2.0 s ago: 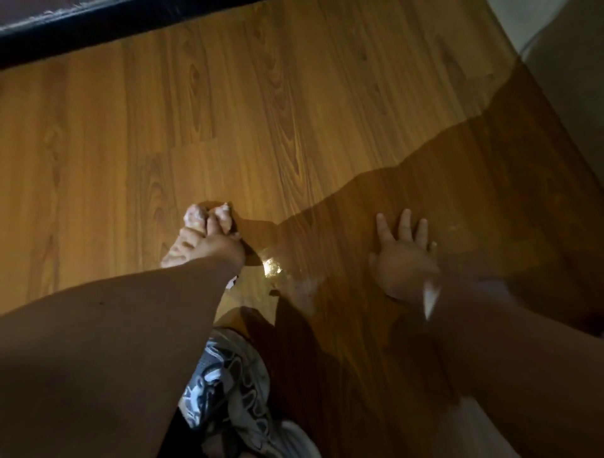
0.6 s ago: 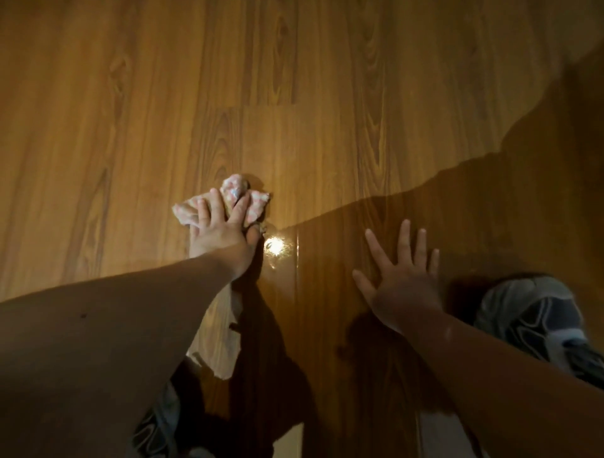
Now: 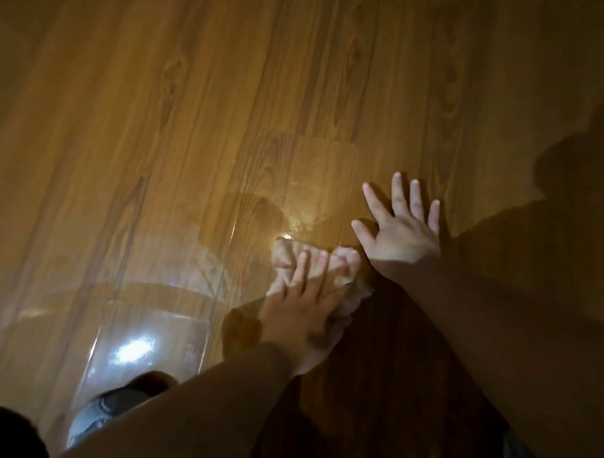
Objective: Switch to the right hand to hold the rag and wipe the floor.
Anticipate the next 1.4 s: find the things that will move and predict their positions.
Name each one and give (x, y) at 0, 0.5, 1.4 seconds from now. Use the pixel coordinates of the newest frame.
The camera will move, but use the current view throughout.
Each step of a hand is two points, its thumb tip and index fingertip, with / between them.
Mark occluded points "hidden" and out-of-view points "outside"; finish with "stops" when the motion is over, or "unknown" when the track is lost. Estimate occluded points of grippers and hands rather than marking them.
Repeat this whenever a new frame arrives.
pale pink rag: (316, 269) (289, 232) (121, 280)
left hand: (344, 320)/(346, 272) (311, 266)/(310, 223) (159, 270)/(126, 264)
right hand: (356, 218)/(367, 181) (356, 210)/(364, 176) (349, 258)/(353, 221)

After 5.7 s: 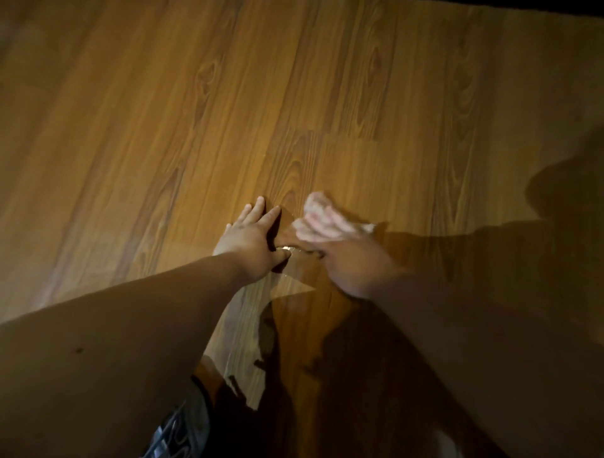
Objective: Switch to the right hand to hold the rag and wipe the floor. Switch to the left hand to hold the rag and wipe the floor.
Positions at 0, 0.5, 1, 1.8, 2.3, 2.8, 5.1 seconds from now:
pale pink rag: (326, 219) (283, 275) (301, 276) (367, 254) (275, 232) (181, 249) (138, 184)
left hand: (287, 247)/(274, 200) (254, 281)/(253, 231) (237, 294)/(251, 245) (262, 347)/(251, 273) (128, 312)/(131, 255) (89, 300)/(100, 241) (146, 235)/(149, 203)
right hand: (318, 247)/(293, 222) (271, 303)/(250, 266) (300, 316)/(288, 273) (357, 268)/(357, 253) (256, 252)/(250, 227) (167, 284)/(201, 266) (210, 216)/(235, 178)

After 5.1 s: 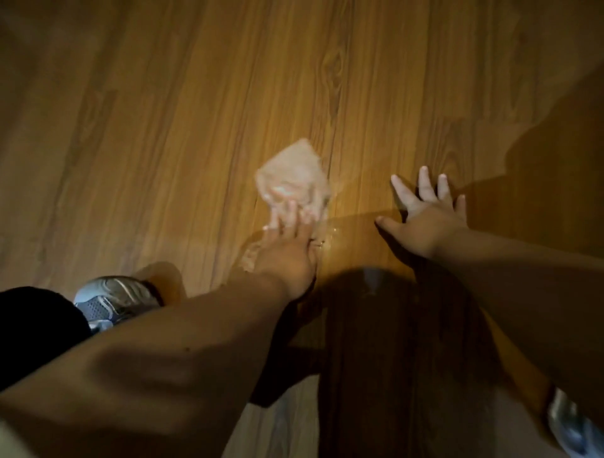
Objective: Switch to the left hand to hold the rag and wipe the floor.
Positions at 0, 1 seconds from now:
pale pink rag: (294, 187) (294, 120)
left hand: (308, 240)/(303, 206) (324, 156)/(315, 130)
right hand: (376, 216)/(392, 174) (382, 164)/(403, 130)

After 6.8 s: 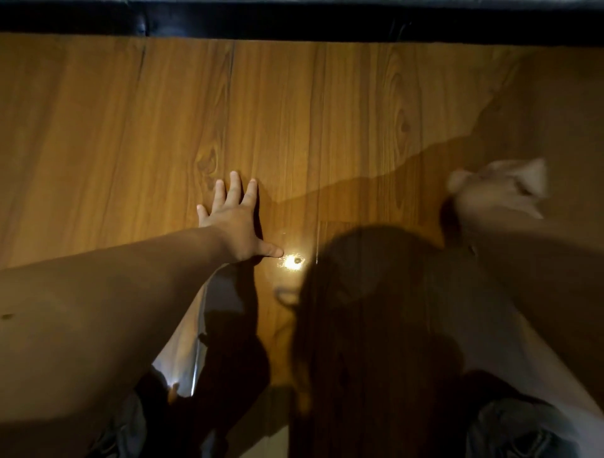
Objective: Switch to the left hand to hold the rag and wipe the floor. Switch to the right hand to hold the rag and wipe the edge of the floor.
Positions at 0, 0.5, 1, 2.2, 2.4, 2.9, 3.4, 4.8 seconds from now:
pale pink rag: hidden (318, 203) (138, 275) (234, 171) (308, 177) (335, 179) (323, 160) (450, 279)
left hand: (281, 254)/(251, 177) (364, 282)/(376, 229) (182, 280)/(176, 252) (247, 203)/(244, 169) (289, 203)/(305, 173) (311, 201)/(329, 170) (316, 192)/(317, 161) (308, 337)/(283, 273)

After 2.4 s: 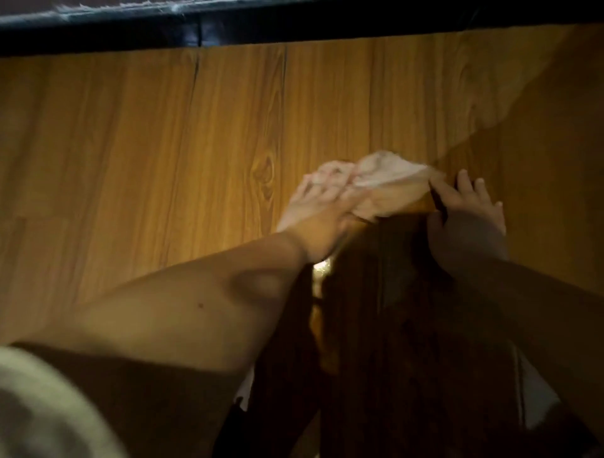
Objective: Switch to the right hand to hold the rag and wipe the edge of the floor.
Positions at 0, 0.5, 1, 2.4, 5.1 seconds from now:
pale pink rag: (370, 184) (400, 186) (386, 166) (540, 297) hidden
left hand: (348, 213)/(366, 180) (373, 210)/(393, 176) (380, 201)/(378, 166) (376, 357)/(345, 287) (427, 247)/(406, 154)
right hand: (434, 211)/(437, 175) (437, 210)/(442, 176) (441, 208)/(446, 174) (519, 349)/(513, 308) unknown

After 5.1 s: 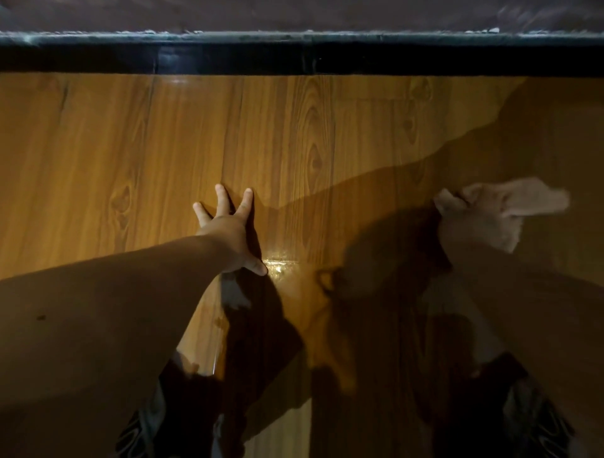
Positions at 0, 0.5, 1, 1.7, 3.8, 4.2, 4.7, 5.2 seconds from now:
pale pink rag: hidden hidden (347, 271) (387, 293) hidden outside (475, 211) (542, 280)
left hand: (264, 274)/(251, 187) (264, 273)/(248, 190) (294, 289)/(275, 236) (339, 308)/(327, 226) (400, 273)/(390, 184) (401, 274)/(391, 185) (402, 270)/(388, 183) (415, 321)/(398, 244)

